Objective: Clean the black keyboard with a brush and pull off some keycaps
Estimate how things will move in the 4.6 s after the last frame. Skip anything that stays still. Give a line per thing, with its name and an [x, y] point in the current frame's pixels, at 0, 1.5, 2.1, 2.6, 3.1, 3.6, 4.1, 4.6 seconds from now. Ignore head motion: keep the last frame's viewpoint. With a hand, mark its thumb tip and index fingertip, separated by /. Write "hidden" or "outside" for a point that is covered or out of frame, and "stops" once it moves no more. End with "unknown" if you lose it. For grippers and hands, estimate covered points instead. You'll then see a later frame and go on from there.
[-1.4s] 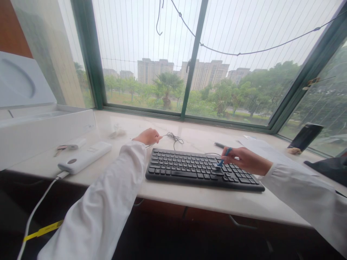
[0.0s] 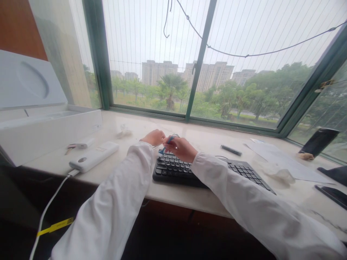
small blue cleaning brush: [167, 144] [192, 151] [211, 154] [231, 157] [238, 158] [245, 157] [237, 149] [175, 141]
right hand: [166, 146]/[165, 148] [191, 152]/[192, 155] [210, 155]/[212, 158] [228, 157]/[230, 161] [234, 158]/[237, 162] [241, 159]/[246, 163] [233, 149]/[235, 153] [173, 141]/[174, 145]

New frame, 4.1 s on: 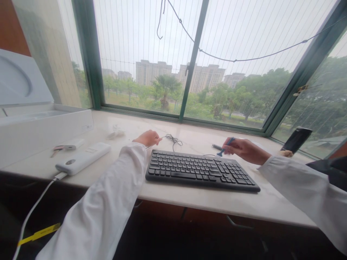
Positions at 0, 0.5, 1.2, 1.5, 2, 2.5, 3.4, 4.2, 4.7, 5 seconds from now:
small blue cleaning brush: [226, 147] [168, 141] [162, 145] [170, 147] [186, 149] [210, 151] [239, 152] [162, 138] [169, 143] [177, 144]
right hand: [222, 148]/[224, 152] [166, 141]/[167, 145] [162, 145]/[161, 148] [170, 147]/[170, 149] [186, 149]/[187, 151] [208, 151]/[210, 154] [235, 152]/[238, 156] [159, 138]/[161, 141] [167, 144]/[169, 145] [177, 145]/[178, 146]

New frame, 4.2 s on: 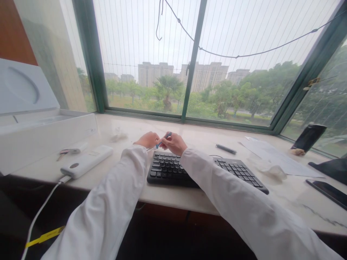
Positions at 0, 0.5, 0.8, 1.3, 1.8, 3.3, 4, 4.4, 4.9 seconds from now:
small blue cleaning brush: [163, 139] [170, 145] [179, 146] [202, 149] [226, 151] [232, 144] [230, 138] [227, 146] [226, 150]
right hand: [160, 140]/[162, 143] [169, 146]/[171, 147] [179, 146]/[180, 147] [201, 150]/[202, 150] [223, 152]/[227, 153] [229, 141]/[231, 144] [230, 138]/[228, 137] [229, 147]/[228, 145] [228, 149]/[229, 150]

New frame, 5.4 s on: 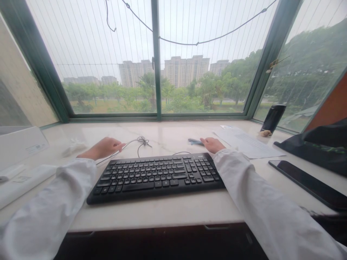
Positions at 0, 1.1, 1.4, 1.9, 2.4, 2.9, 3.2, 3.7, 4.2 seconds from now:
dark gray keycap puller: [195, 141] [195, 141] [195, 141] [195, 141] [195, 141] [195, 141] [197, 142] [198, 127] [194, 132]
right hand: [200, 138]/[203, 144] [199, 139]/[200, 146] [199, 141]/[198, 146] [198, 143]/[198, 144] [201, 141]/[202, 142] [204, 139]/[205, 137] [201, 141]/[203, 140] [198, 131]/[198, 136] [190, 136]/[191, 134]

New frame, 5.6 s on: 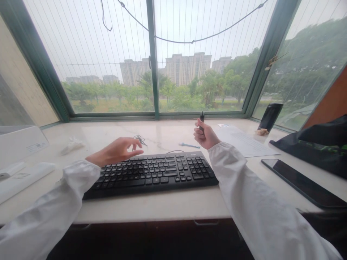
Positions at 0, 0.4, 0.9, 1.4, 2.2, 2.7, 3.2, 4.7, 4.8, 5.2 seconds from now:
dark gray keycap puller: [202, 124] [206, 125] [204, 126] [200, 130] [194, 136] [190, 136] [190, 136] [180, 142] [185, 133] [179, 143]
black wired keyboard: [153, 173] [159, 171] [151, 172] [137, 171] [129, 173] stops
left hand: [142, 152]/[141, 150] [155, 196]/[170, 155] [153, 194]/[167, 154] [141, 184]/[156, 158] [181, 159]/[184, 160] [180, 159]/[185, 160] [181, 159]/[184, 158] [183, 159]/[181, 161] [184, 156]/[182, 157] [175, 150]/[176, 150]

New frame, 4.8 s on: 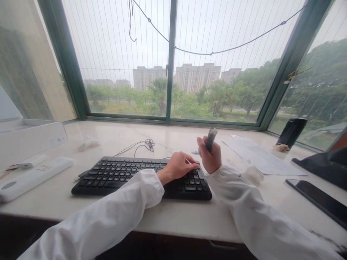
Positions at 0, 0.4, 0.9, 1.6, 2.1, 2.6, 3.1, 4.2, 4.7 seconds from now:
dark gray keycap puller: [210, 142] [199, 151] [200, 150] [200, 149] [204, 148] [197, 141] [189, 137] [190, 133] [189, 132]
left hand: [200, 166]/[197, 166] [190, 158]/[190, 158] [191, 154]/[190, 157] [189, 154]/[188, 153] [180, 155]/[174, 155] unknown
right hand: [197, 139]/[202, 152] [191, 158]/[190, 155] [192, 157]/[192, 154] [193, 154]/[194, 152] [200, 153]/[202, 152] [194, 147]/[194, 146] [186, 142]/[189, 142] [188, 137]/[190, 136] [187, 137]/[189, 137]

